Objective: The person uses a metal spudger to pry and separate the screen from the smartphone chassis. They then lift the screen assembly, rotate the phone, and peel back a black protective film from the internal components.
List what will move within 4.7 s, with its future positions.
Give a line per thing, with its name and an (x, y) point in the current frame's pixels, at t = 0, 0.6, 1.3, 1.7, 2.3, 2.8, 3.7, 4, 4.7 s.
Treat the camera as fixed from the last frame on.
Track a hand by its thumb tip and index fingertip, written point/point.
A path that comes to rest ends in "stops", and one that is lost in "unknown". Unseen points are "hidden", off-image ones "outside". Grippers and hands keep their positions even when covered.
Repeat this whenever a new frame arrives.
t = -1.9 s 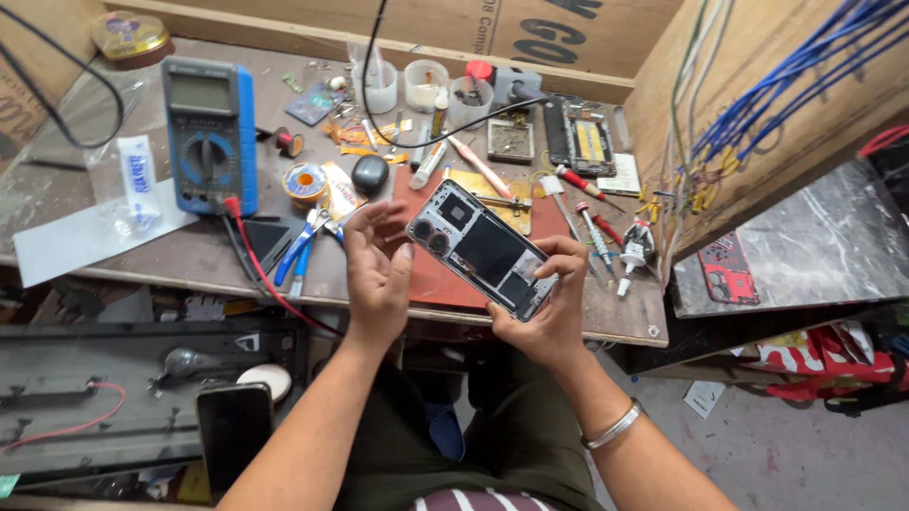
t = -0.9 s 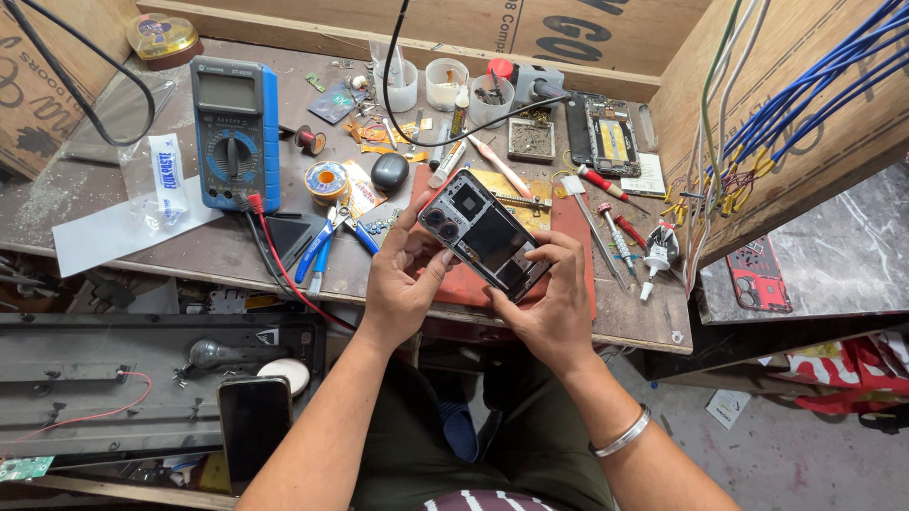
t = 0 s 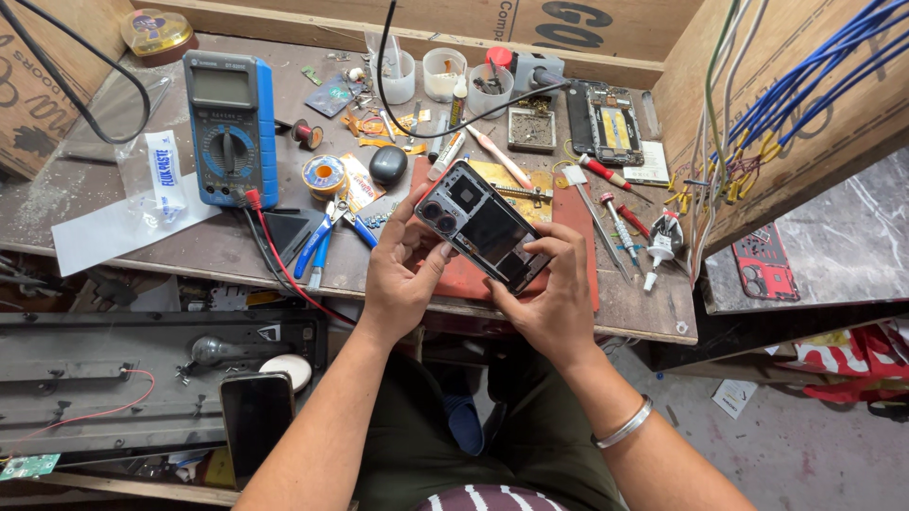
left hand: (448, 249)/(425, 185) (450, 247)/(424, 182) (451, 213)/(503, 196) (440, 199)/(512, 207) (467, 219)/(504, 206) (472, 224)/(504, 210) (477, 229)/(505, 208) (479, 229)/(504, 202) (489, 241)/(500, 199)
right hand: (491, 281)/(533, 245) (493, 288)/(537, 247) (483, 298)/(530, 251) (521, 275)/(540, 256) (500, 207)/(525, 175) (495, 209)/(516, 181) (495, 204)/(507, 205) stops

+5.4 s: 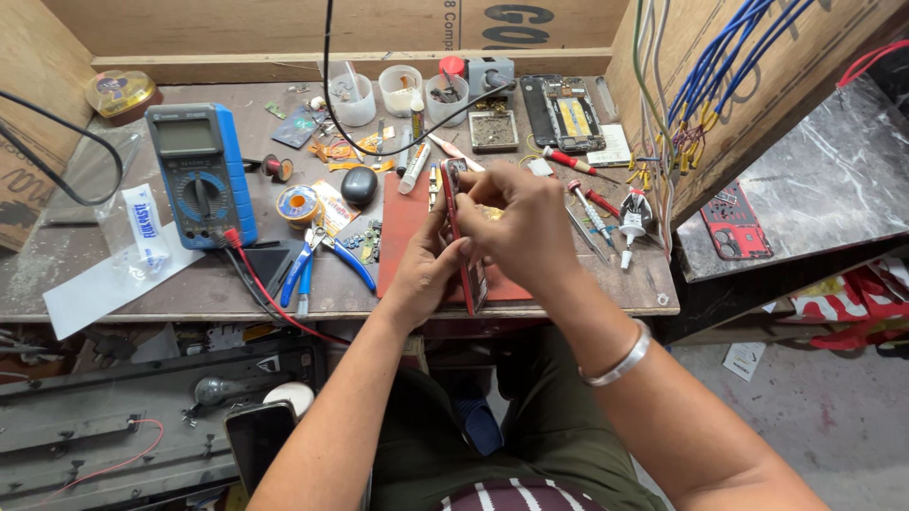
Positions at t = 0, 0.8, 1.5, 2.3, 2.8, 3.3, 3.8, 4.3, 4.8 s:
red-edged smartphone with exposed back: (464, 238) (496, 210) (490, 228) (481, 234) stops
left hand: (467, 242)/(455, 183) (467, 237)/(449, 183) (449, 232)/(435, 184) (436, 228)/(429, 191) (434, 231)/(428, 196) stops
right hand: (464, 201)/(475, 197) (524, 246)/(527, 211) (511, 275)/(511, 226) (488, 290)/(516, 217) (488, 294)/(517, 216) stops

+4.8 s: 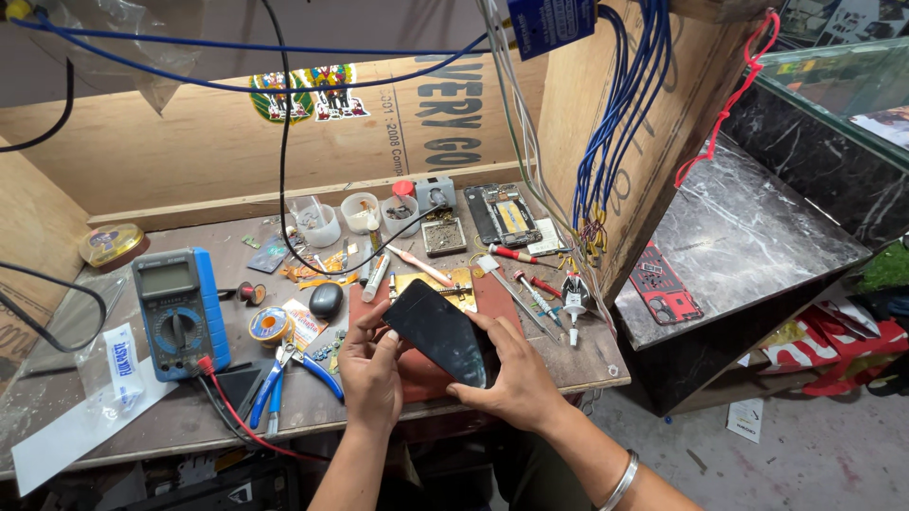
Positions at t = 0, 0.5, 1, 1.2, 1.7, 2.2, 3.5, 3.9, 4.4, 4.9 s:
red-edged smartphone with exposed back: (442, 335) (440, 338) (459, 329) (462, 334) (461, 312) (476, 331) (483, 349) (479, 340) (443, 324) (450, 322)
left hand: (394, 333)/(388, 305) (381, 330)/(384, 312) (390, 329)/(395, 317) (396, 330)/(400, 322) (401, 335)/(390, 301) (425, 365)/(425, 310) (423, 352)/(420, 349) (410, 345)/(430, 320) (402, 365)/(410, 321) (418, 343)/(425, 301)
right hand: (452, 392)/(468, 315) (455, 396)/(470, 315) (490, 382)/(480, 303) (498, 384)/(483, 305) (490, 337)/(506, 269) (501, 291)/(507, 283) (492, 304)/(519, 287) (490, 309)/(521, 288) (423, 313)/(439, 282) (434, 297)/(449, 281)

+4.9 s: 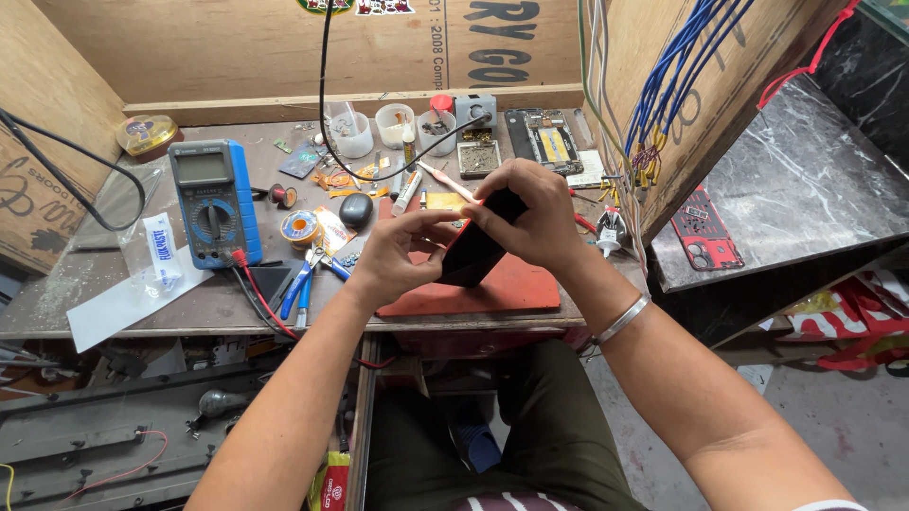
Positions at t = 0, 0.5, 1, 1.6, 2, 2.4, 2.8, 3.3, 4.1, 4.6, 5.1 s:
red-edged smartphone with exposed back: (481, 238) (478, 238) (476, 239) (460, 219) (462, 220) (466, 220) (466, 219) (473, 219) stops
left hand: (446, 258)/(457, 217) (454, 245)/(468, 222) (450, 239)/(466, 200) (444, 225)/(435, 192) (442, 233)/(436, 195) (445, 244)/(442, 190) (446, 246)/(441, 194) (450, 240)/(444, 164) (448, 207)/(450, 181) (444, 198)/(447, 186) (437, 192)/(437, 184)
right hand: (469, 210)/(486, 195) (470, 210)/(488, 196) (467, 211)/(479, 194) (474, 210)/(518, 146) (457, 268)/(488, 182) (455, 273)/(489, 182) (454, 277)/(489, 183) (457, 280)/(493, 187) (454, 286)/(494, 192) stops

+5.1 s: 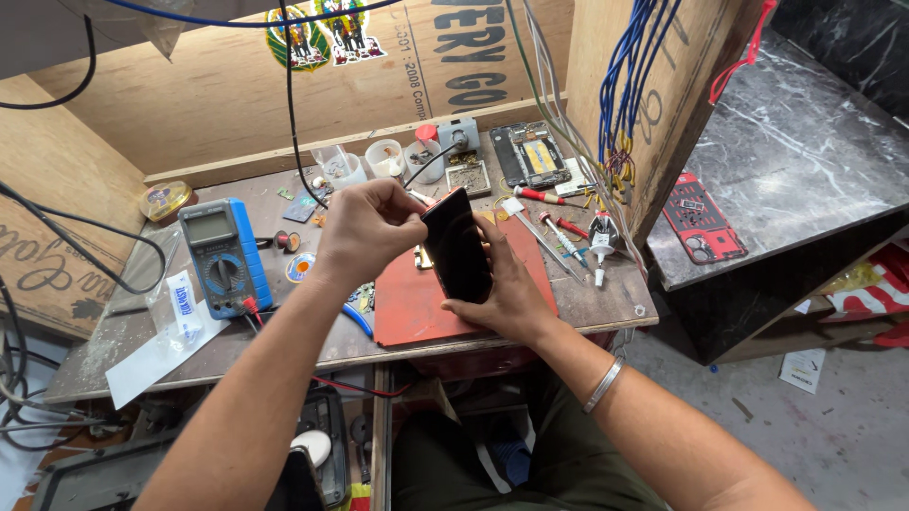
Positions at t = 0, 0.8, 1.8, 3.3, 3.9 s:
red-edged smartphone with exposed back: (457, 247) (434, 233) (460, 253) (467, 271) (465, 269)
left hand: (419, 221)/(419, 213) (388, 223)/(387, 202) (404, 288)/(406, 245) (404, 283)/(410, 263) (403, 280)/(406, 264)
right hand: (445, 309)/(475, 214) (471, 262)/(505, 196) (493, 237)/(499, 209) (502, 235)/(505, 213) (506, 234)/(512, 214)

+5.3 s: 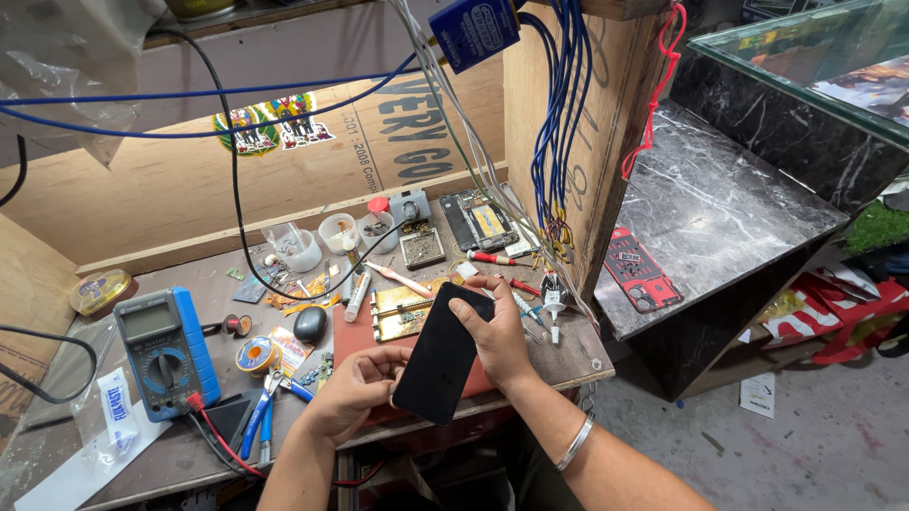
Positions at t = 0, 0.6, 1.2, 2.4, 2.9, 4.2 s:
red-edged smartphone with exposed back: (443, 353) (446, 353) (447, 358) (453, 334) (417, 323) (399, 315)
left hand: (403, 387)/(418, 361) (410, 383)/(419, 364) (415, 377)/(419, 370) (455, 378)/(427, 313) (403, 345)/(412, 307) (398, 347)/(390, 307)
right hand: (456, 304)/(468, 283) (457, 305)/(468, 284) (455, 307)/(463, 289) (467, 298)/(469, 285) (467, 301)/(463, 282) (414, 373)/(418, 302)

